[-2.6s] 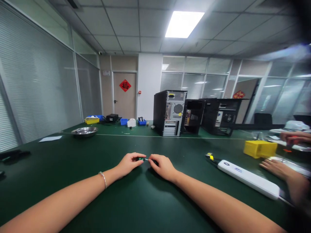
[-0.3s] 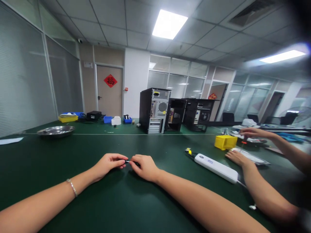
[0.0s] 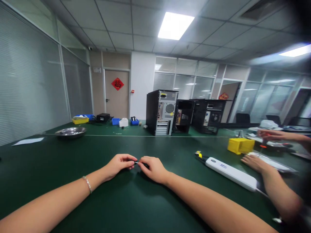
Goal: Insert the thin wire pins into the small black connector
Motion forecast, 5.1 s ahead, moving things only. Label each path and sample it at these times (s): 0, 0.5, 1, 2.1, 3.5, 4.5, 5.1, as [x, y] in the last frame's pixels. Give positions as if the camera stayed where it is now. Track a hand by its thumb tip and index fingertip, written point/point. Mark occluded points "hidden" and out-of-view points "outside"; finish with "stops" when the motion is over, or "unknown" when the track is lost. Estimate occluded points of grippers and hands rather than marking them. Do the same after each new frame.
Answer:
small black connector: [133, 162] [133, 162] [132, 155] [134, 163] [129, 158] [127, 156] [131, 156]
left hand: [135, 164]/[136, 160] [134, 165]/[135, 158] [135, 162]/[134, 157] [135, 163]/[137, 160] [133, 160]/[131, 154] [133, 160]/[130, 150] [134, 160]/[135, 151]
right hand: [139, 165]/[139, 168] [139, 165]/[138, 170] [140, 162]/[139, 166] [139, 164]/[139, 168] [140, 161]/[139, 166] [140, 162]/[138, 160] [139, 164]/[136, 160]

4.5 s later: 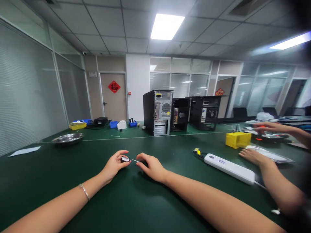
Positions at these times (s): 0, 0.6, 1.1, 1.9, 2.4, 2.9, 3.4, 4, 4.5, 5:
small black connector: [125, 159] [130, 158] [130, 160] [130, 165] [128, 165] [128, 160] [127, 158] [128, 159] [130, 161] [131, 162]
left hand: [131, 163]/[128, 153] [132, 163]/[133, 153] [131, 163]/[134, 157] [130, 167]/[134, 161] [130, 167]/[135, 162] [130, 162]/[127, 158] [131, 163]/[128, 158] [131, 162]/[132, 157] [131, 161]/[133, 159] [131, 162]/[133, 160]
right hand: [138, 164]/[136, 162] [137, 166]/[134, 162] [137, 167]/[134, 163] [137, 169]/[134, 166] [136, 170]/[133, 167] [137, 165]/[134, 162] stops

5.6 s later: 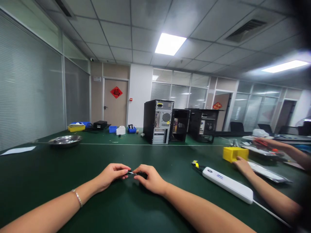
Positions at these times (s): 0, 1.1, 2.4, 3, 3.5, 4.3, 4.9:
left hand: [129, 171]/[131, 170] [129, 168]/[129, 168] [128, 167]/[131, 163] [129, 170]/[131, 167] [129, 173]/[131, 168] stops

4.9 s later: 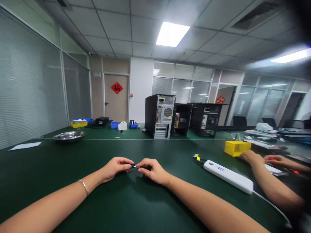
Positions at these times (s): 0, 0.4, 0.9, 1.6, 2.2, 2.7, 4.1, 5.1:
small black connector: [132, 166] [132, 164] [133, 165] [134, 168] [128, 160] [135, 162] [133, 164] [131, 164]
right hand: [138, 170]/[136, 167] [138, 170]/[136, 167] [138, 167]/[137, 168] [136, 169]/[138, 173] [139, 165]/[139, 170] [140, 165]/[140, 168] [140, 165]/[139, 169] [139, 166]/[138, 170]

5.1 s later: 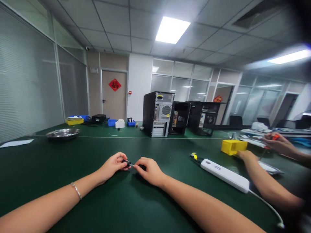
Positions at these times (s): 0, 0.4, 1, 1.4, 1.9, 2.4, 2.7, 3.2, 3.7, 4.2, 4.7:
left hand: [129, 163]/[127, 159] [129, 162]/[127, 159] [126, 155]/[127, 155] [126, 156]/[127, 153] [127, 155]/[126, 156] [127, 159]/[129, 155] [128, 161]/[131, 158] [130, 166]/[132, 161] [129, 167]/[131, 163] stops

